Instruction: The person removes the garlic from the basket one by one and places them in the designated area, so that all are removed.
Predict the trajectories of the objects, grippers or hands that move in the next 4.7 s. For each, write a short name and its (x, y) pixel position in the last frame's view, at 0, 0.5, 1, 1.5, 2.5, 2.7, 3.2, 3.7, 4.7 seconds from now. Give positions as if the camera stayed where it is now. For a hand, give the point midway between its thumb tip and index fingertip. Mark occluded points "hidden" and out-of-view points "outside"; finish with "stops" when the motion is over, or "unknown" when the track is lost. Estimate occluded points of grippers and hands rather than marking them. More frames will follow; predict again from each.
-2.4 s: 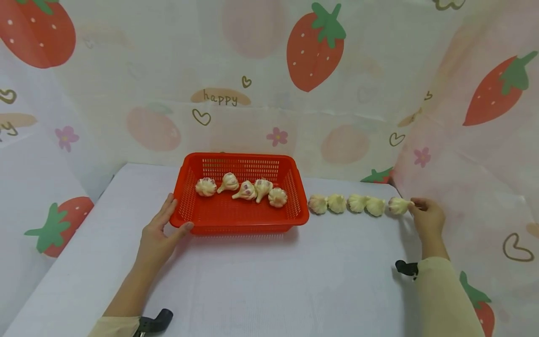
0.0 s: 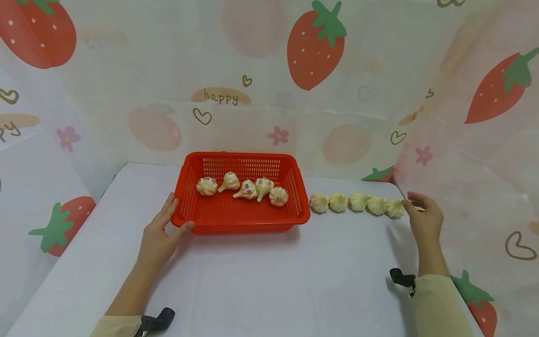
right hand: (393, 194) (372, 187) (345, 180) (314, 166) (250, 150) (245, 152) (243, 160) (241, 173) (239, 187)

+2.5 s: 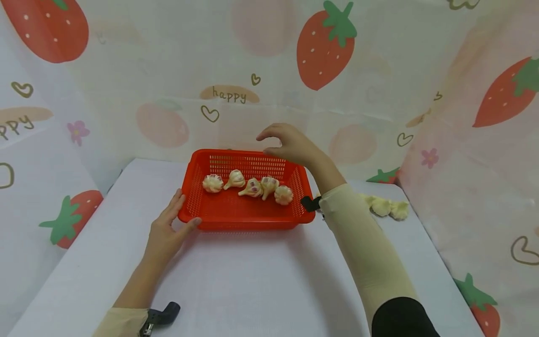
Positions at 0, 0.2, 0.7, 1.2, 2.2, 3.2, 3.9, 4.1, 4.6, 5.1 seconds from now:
right hand: (257, 149) (252, 151) (249, 158) (247, 172) (244, 185) (247, 181) (246, 172) (246, 173) (242, 182) (245, 188)

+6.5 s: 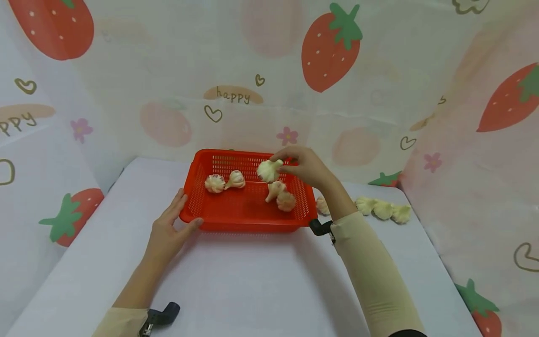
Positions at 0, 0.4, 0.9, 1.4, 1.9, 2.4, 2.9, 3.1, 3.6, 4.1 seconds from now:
white garlic bulb: (269, 170) (280, 181) (297, 196) (310, 205) (323, 205) (332, 208) (328, 218) (328, 221) (326, 225) (327, 226)
right hand: (271, 166) (283, 176) (299, 191) (313, 202) (325, 201) (331, 203) (327, 212) (326, 215) (326, 217) (325, 220)

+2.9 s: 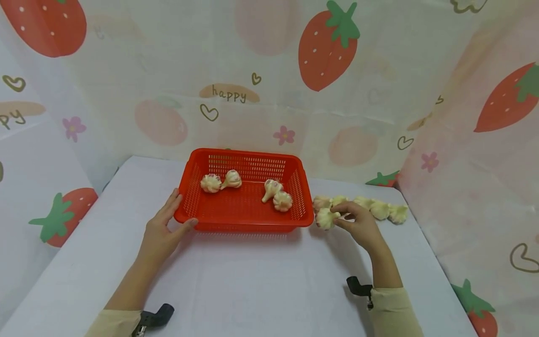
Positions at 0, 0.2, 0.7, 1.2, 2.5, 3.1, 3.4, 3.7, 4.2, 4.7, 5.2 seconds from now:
white garlic bulb: (325, 218) (325, 222) (323, 225) (324, 226) stops
right hand: (324, 213) (323, 215) (323, 218) (322, 220) (326, 212) (306, 203) (291, 187) (276, 169) (258, 163) (256, 174) (260, 183)

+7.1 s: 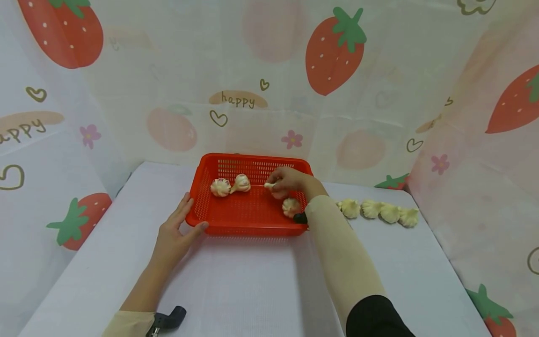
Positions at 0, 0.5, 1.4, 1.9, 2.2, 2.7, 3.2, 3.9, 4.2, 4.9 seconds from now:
white garlic bulb: (278, 190) (271, 187) (274, 175) (277, 169) (277, 169) (276, 175) (284, 185) (304, 195) (314, 199) (337, 206)
right hand: (265, 187) (263, 179) (268, 169) (272, 162) (272, 162) (272, 168) (283, 178) (303, 189) (313, 195) (337, 202)

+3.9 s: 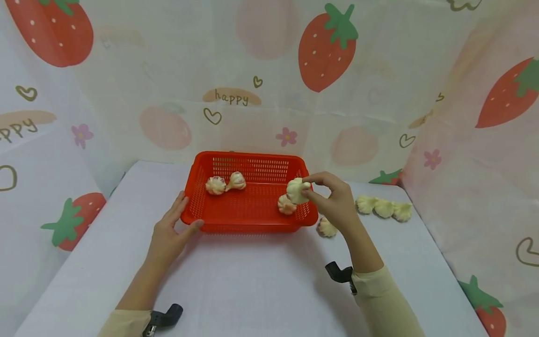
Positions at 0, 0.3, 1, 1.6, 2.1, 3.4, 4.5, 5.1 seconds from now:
white garlic bulb: (297, 191) (307, 195) (330, 202) (343, 203) (352, 206) (353, 219) (351, 223) (352, 224)
right hand: (297, 186) (307, 191) (330, 198) (342, 198) (351, 199) (349, 211) stops

